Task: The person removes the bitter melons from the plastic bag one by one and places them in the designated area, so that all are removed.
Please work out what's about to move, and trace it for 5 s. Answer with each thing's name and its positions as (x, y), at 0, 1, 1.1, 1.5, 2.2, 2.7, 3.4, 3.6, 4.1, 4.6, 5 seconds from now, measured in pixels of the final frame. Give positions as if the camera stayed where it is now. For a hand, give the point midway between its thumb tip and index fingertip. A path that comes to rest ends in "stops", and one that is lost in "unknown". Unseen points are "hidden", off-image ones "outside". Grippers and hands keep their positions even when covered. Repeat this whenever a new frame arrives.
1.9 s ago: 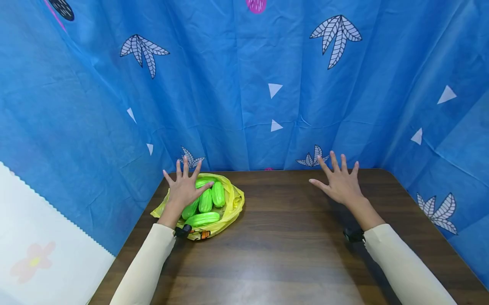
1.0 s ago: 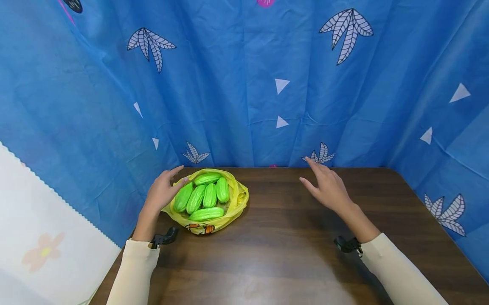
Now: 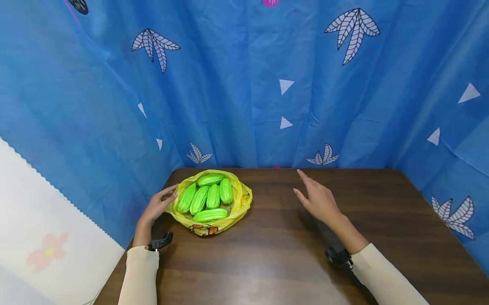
left hand: (173, 191) (176, 201) stops
right hand: (296, 182) (255, 199) (252, 200) (241, 204) (226, 207) (224, 213) (221, 218) (221, 218) (221, 218) (222, 217) (225, 214)

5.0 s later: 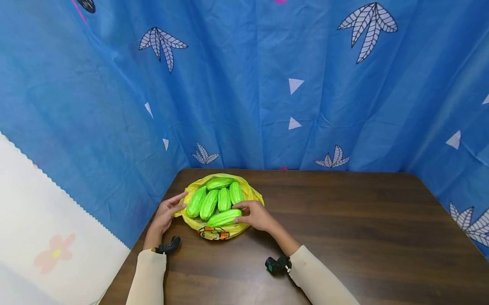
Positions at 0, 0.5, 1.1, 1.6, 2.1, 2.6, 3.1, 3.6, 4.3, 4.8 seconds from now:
green bitter melon: (225, 218) (228, 215) (235, 209) (244, 200) (254, 196) (265, 190) (276, 187) (285, 186) (294, 188) (294, 190)
right hand: (231, 216) (236, 212) (244, 205) (253, 198) (264, 192) (275, 187) (286, 185) (296, 184) (306, 187) (307, 189)

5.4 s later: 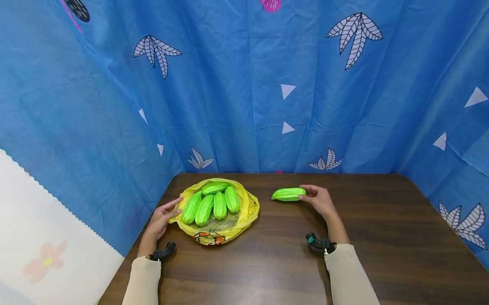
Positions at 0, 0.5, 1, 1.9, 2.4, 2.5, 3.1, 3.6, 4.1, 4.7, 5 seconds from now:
right hand: (301, 192) (301, 192) (301, 191) (307, 180) (292, 177) (287, 178) (275, 180) (254, 192) (244, 195) (239, 195) (236, 195)

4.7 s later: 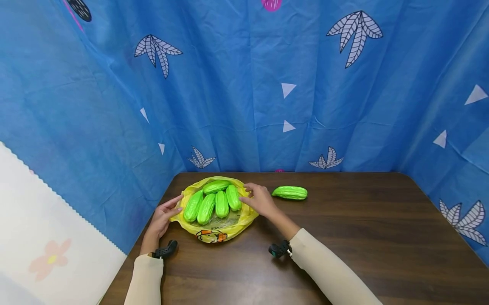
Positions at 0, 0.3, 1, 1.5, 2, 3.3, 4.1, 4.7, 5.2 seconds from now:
green bitter melon: (233, 197) (233, 197) (233, 197) (233, 197) (233, 197) (237, 194) (241, 196) (243, 197) (250, 199)
right hand: (240, 193) (237, 193) (234, 195) (232, 198) (232, 200) (238, 195) (244, 197) (248, 199) (256, 202)

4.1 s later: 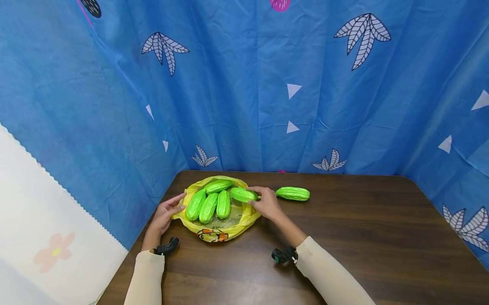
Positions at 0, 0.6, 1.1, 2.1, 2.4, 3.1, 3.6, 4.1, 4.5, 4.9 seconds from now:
green bitter melon: (244, 195) (247, 196) (253, 199) (269, 207) (274, 207) (285, 209) (290, 210) (295, 209) (299, 207) (301, 208)
right hand: (247, 196) (251, 199) (259, 201) (277, 210) (284, 210) (295, 212) (300, 212) (306, 211) (310, 210) (312, 211)

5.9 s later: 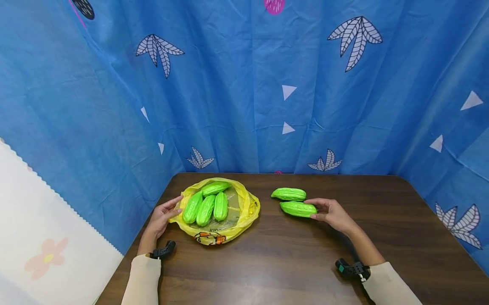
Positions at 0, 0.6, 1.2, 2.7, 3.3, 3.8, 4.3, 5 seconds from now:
right hand: (309, 212) (309, 210) (310, 208) (311, 208) (315, 199) (307, 197) (295, 203) (267, 213)

